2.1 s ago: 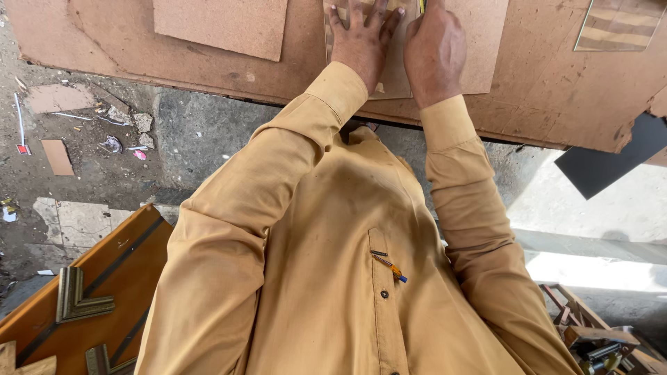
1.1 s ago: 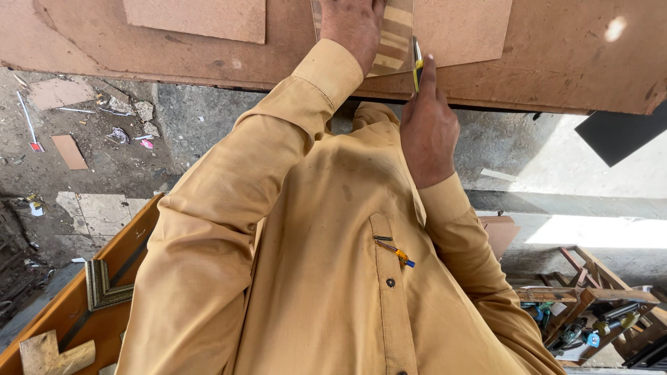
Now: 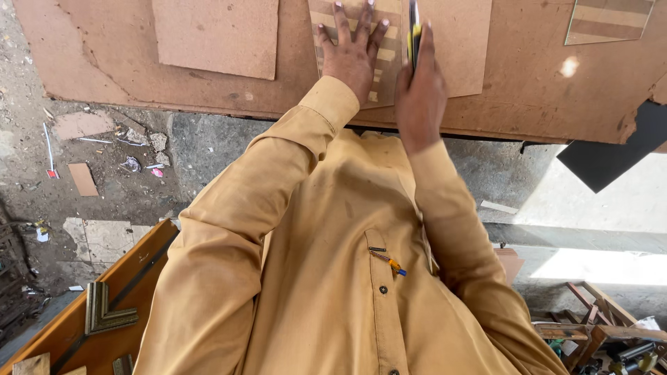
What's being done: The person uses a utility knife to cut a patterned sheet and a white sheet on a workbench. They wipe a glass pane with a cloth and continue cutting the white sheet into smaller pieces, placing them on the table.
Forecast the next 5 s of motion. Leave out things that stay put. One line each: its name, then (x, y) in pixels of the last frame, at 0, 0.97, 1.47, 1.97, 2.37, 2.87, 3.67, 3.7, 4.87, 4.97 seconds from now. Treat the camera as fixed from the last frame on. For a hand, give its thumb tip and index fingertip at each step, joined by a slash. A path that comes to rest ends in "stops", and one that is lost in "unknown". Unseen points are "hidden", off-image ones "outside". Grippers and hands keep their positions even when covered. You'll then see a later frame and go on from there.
yellow and black utility knife: (415, 36) (410, 101) (408, 129) (411, 23) outside outside (401, 125) (405, 121) (408, 12) (408, 14)
glass pane with striped reflection: (356, 47) (359, 66) (363, 65) (357, 43) (350, 34) (344, 37) (349, 31) (348, 23) (361, 56) (363, 52)
left hand: (358, 76)/(383, 15) (356, 75)/(373, 28) (358, 74)/(377, 22) (366, 76)/(384, 22) (365, 64)/(377, 16) (355, 51)/(364, 9) (354, 40)/outside (356, 38)/outside (374, 80)/(390, 29) (371, 84)/(390, 29)
right hand: (411, 65)/(434, 25) (407, 44)/(412, 42) (404, 152)/(421, 117) (410, 53)/(429, 11) (402, 27)/outside (374, 22)/outside (402, 140)/(418, 101) (405, 141)/(424, 101) (410, 38)/(424, 0) (410, 45)/(425, 7)

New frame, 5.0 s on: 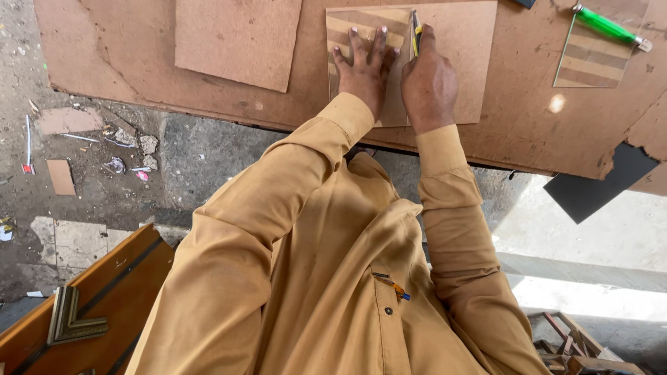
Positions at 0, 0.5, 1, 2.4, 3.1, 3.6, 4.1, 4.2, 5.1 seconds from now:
yellow and black utility knife: (416, 34) (410, 139) (436, 106) (368, 147) (406, 131) (414, 2) outside (411, 2) outside
left hand: (374, 96)/(396, 46) (368, 92)/(393, 41) (370, 89)/(394, 43) (371, 117)/(394, 52) (378, 108)/(400, 50) (373, 91)/(392, 51) (368, 96)/(392, 54) stops
right hand: (415, 63)/(432, 29) (406, 161)/(423, 131) (428, 132)/(453, 99) (389, 139)/(380, 127) (403, 126)/(409, 115) (414, 20)/outside (401, 19)/outside (402, 19)/outside (399, 16)/outside

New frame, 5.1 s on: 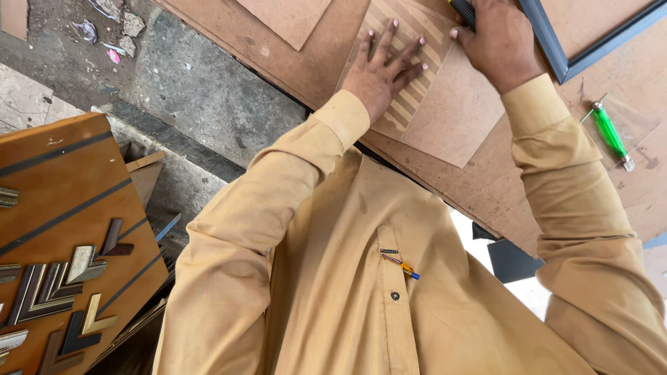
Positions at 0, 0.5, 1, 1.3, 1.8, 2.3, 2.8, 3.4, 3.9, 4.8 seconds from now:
yellow and black utility knife: (463, 10) (414, 4) (418, 6) (446, 18) (502, 52) (478, 96) (499, 120) (488, 123) (486, 77) (473, 95)
glass pane with striped reflection: (400, 67) (392, 67) (395, 70) (396, 70) (398, 70) (408, 74) (437, 69) (440, 64) (427, 59) (421, 75)
left hand: (386, 93)/(428, 64) (388, 91)/(427, 63) (382, 96)/(428, 67) (386, 99)/(426, 68) (388, 93)/(427, 66) (402, 88)/(437, 68) (418, 111)/(472, 56) (417, 110)/(478, 55) (427, 84)/(465, 54) (420, 97)/(463, 59)
right hand: (452, 30)/(475, 3) (423, 18)/(422, 1) (429, 15)/outside (453, 33)/(453, 14) (507, 65)/(509, 48) (464, 110)/(491, 81) (483, 135)/(516, 114) (467, 142)/(502, 125) (469, 99)/(507, 73) (454, 122)/(490, 96)

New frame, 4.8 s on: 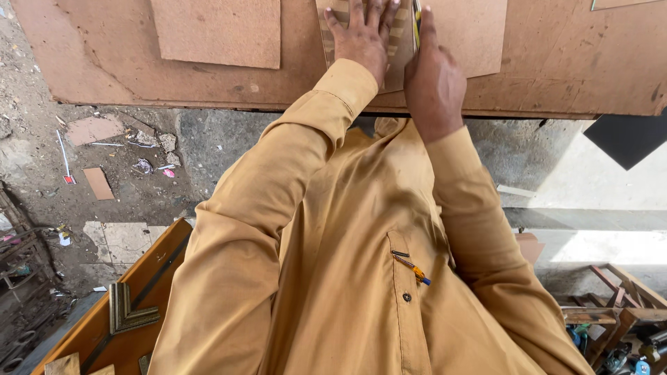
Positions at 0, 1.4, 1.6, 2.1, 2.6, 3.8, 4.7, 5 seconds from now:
yellow and black utility knife: (417, 23) outside outside outside outside outside (447, 10) (439, 31)
glass pane with striped reflection: (365, 40) (363, 24) (362, 24) (364, 22) (366, 20) (371, 31) (377, 33) (381, 40)
brown hardboard offcut: hidden (457, 14) (457, 11) (461, 5) outside (620, 23) stops
left hand: (378, 58)/outside (365, 57)/(409, 7) (368, 59)/(408, 3) (369, 60)/(410, 1) (371, 55)/outside (380, 52)/outside (378, 47)/outside (377, 52)/outside
right hand: (418, 58)/(433, 11) (482, 26)/(516, 16) (477, 28)/(520, 12) (487, 15)/outside outside (429, 16)/outside (444, 29)/outside (434, 57)/(455, 19)

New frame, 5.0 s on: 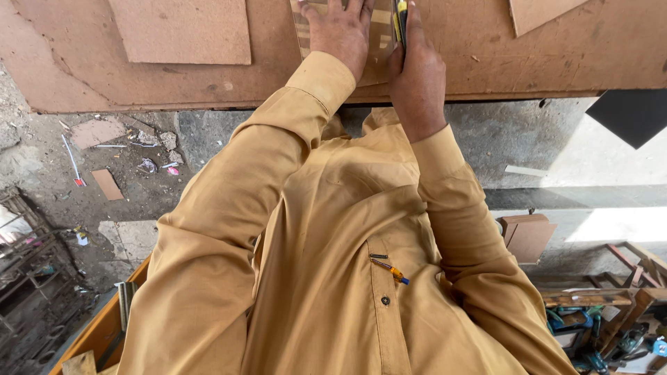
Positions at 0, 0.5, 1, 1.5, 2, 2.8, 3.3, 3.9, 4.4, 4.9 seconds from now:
yellow and black utility knife: (400, 23) (402, 110) (403, 85) (403, 93) (404, 99) outside outside outside outside outside
glass pane with striped reflection: (346, 36) (346, 38) (344, 37) (344, 38) (343, 31) (346, 28) (343, 26) (347, 23) (343, 23) (339, 30)
left hand: (345, 49)/outside (341, 48)/outside (342, 43)/outside (338, 49)/outside (349, 44)/outside (356, 39)/outside (355, 45)/outside (348, 44)/outside (351, 41)/outside (352, 39)/outside
right hand: (400, 51)/(415, 9) (401, 137)/(418, 100) (403, 115)/(421, 76) (404, 123)/(421, 84) (409, 121)/(428, 87) outside outside outside outside outside

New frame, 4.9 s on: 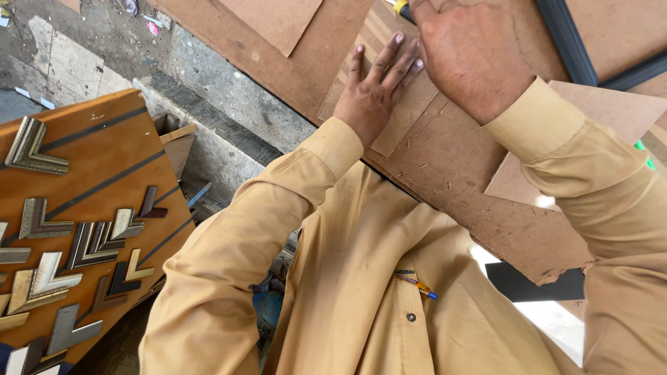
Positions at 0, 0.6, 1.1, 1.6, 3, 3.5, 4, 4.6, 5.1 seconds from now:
yellow and black utility knife: (403, 9) (461, 26) (412, 17) (517, 62) (506, 78) (538, 25) (596, 17) stops
glass pane with striped reflection: (386, 81) (393, 76) (385, 81) (391, 82) (400, 80) (397, 84) (384, 65) (399, 77) hidden
brown hardboard backing sheet: (386, 79) (386, 79) (386, 79) (386, 79) (386, 79) (386, 79) (402, 60) (661, 78) (492, 147)
left hand: (389, 96)/(422, 61) (385, 95)/(423, 60) (383, 102)/(419, 64) (379, 97)/(422, 61) (383, 94)/(439, 64) (363, 90)/(408, 61) (358, 125)/(339, 68) (401, 127)/(383, 45) (426, 153)/(449, 121)
right hand: (424, 39)/(425, 3) (479, 61)/(484, 10) (429, 47)/(426, 2) (515, 103)/(516, 55) (506, 126)/(513, 89) (527, 91)/(563, 57) (452, 47)/(475, 21) outside (553, 298)/(552, 297)

